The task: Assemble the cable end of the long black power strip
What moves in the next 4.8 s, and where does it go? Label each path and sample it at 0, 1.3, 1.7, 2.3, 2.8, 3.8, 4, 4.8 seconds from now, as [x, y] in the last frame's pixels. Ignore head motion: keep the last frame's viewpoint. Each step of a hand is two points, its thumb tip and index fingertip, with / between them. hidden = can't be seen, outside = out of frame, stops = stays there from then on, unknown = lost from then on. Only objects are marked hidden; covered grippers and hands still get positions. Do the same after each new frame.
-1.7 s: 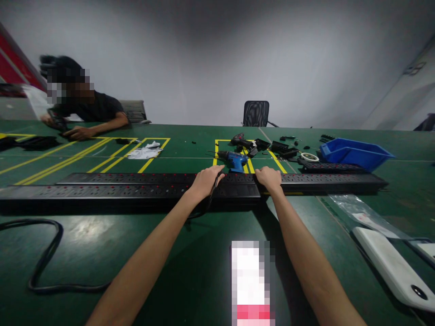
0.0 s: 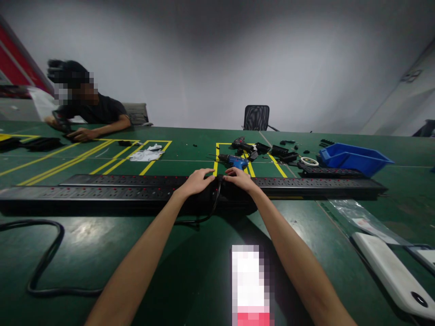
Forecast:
right hand: [224, 177]/[225, 173] [223, 178]/[227, 176] [222, 179]/[227, 178] [227, 171]/[230, 179] [224, 173]/[227, 179] [230, 167]/[225, 172] [237, 166]/[231, 165] [224, 173]/[223, 174]

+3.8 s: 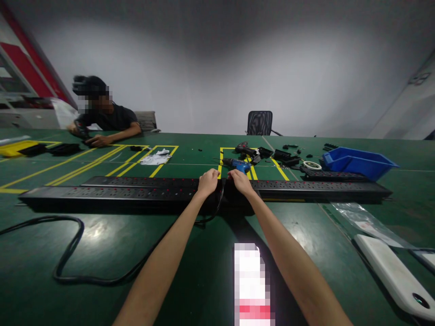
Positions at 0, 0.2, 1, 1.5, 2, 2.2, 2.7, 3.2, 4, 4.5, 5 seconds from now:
left hand: [217, 171]/[220, 174] [210, 173]/[217, 170] [216, 179]/[222, 178] [217, 180]/[220, 180] [218, 181]/[221, 179] [219, 184]/[221, 180] stops
right hand: [233, 171]/[228, 175] [239, 170]/[233, 168] [227, 175]/[226, 177] [228, 174]/[227, 178] [228, 176]/[226, 178] [229, 176]/[227, 178] [228, 176]/[226, 178] [229, 176]/[227, 177] [222, 186]/[220, 180] [223, 184]/[222, 178] [224, 180]/[221, 179]

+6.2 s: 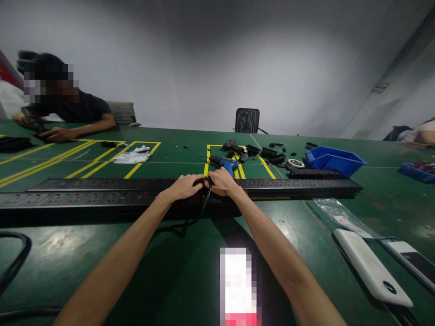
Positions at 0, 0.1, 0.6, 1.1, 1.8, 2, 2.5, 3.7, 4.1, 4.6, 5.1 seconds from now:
black power cable with plug: [207, 200] [206, 200] [206, 200] [207, 200] [206, 200] [206, 201] [207, 200] [216, 198] [226, 203] [228, 206] [228, 206]
right hand: [206, 182]/[211, 180] [206, 181]/[211, 180] [213, 184]/[210, 180] [210, 178]/[209, 180] [206, 185]/[208, 179] [205, 184]/[209, 179] [205, 182]/[211, 178] [213, 183]/[214, 173] [236, 191]/[224, 187] [235, 175]/[230, 175] [236, 176]/[237, 178]

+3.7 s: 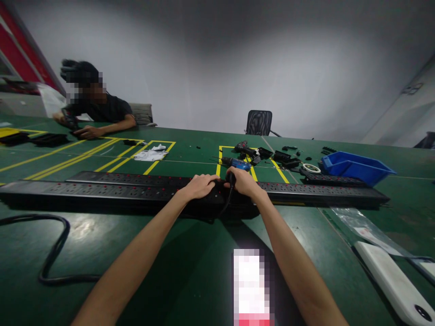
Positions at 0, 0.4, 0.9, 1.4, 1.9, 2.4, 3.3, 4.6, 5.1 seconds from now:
black power cable with plug: [228, 199] [238, 204] [240, 208] stops
left hand: [214, 182]/[220, 180] [215, 182]/[221, 182] [215, 184]/[217, 180] [216, 184]/[218, 181] [216, 183]/[217, 180] [217, 182]/[217, 179] [214, 179]/[205, 179] stops
right hand: [226, 184]/[228, 174] [249, 194]/[237, 189] [248, 177]/[243, 177] [249, 178]/[249, 181] [261, 173]/[260, 179] [265, 174]/[269, 182] [258, 176]/[260, 181] [252, 176]/[254, 181] [248, 177]/[252, 184]

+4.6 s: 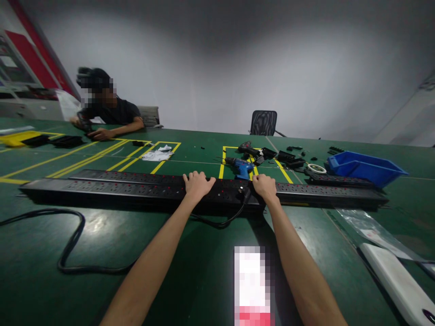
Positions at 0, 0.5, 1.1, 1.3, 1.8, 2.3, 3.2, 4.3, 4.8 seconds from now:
black power cable with plug: [243, 206] [243, 206] [243, 206] [240, 210] [226, 197] [216, 195] [216, 196] [221, 199] [220, 199]
left hand: [213, 178]/[205, 178] [213, 177]/[208, 178] [229, 180]/[241, 178] [240, 197]/[259, 195] [230, 183]/[242, 178] [227, 178]/[228, 172] stops

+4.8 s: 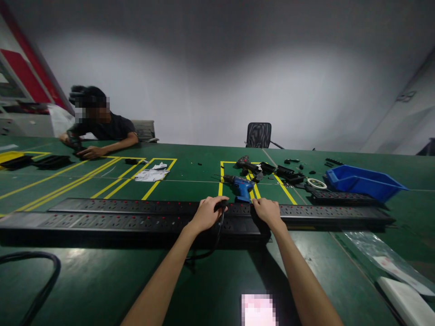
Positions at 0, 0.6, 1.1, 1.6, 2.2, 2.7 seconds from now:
left hand: [226, 207]/[229, 198] [227, 207]/[229, 198] [227, 207]/[228, 199] [227, 209]/[229, 201] [221, 210]/[229, 201] [217, 200]/[220, 196]
right hand: [255, 198]/[258, 206] [255, 198]/[256, 205] [256, 199]/[256, 205] [256, 199]/[257, 204] [251, 198]/[250, 200] [229, 202]/[230, 203]

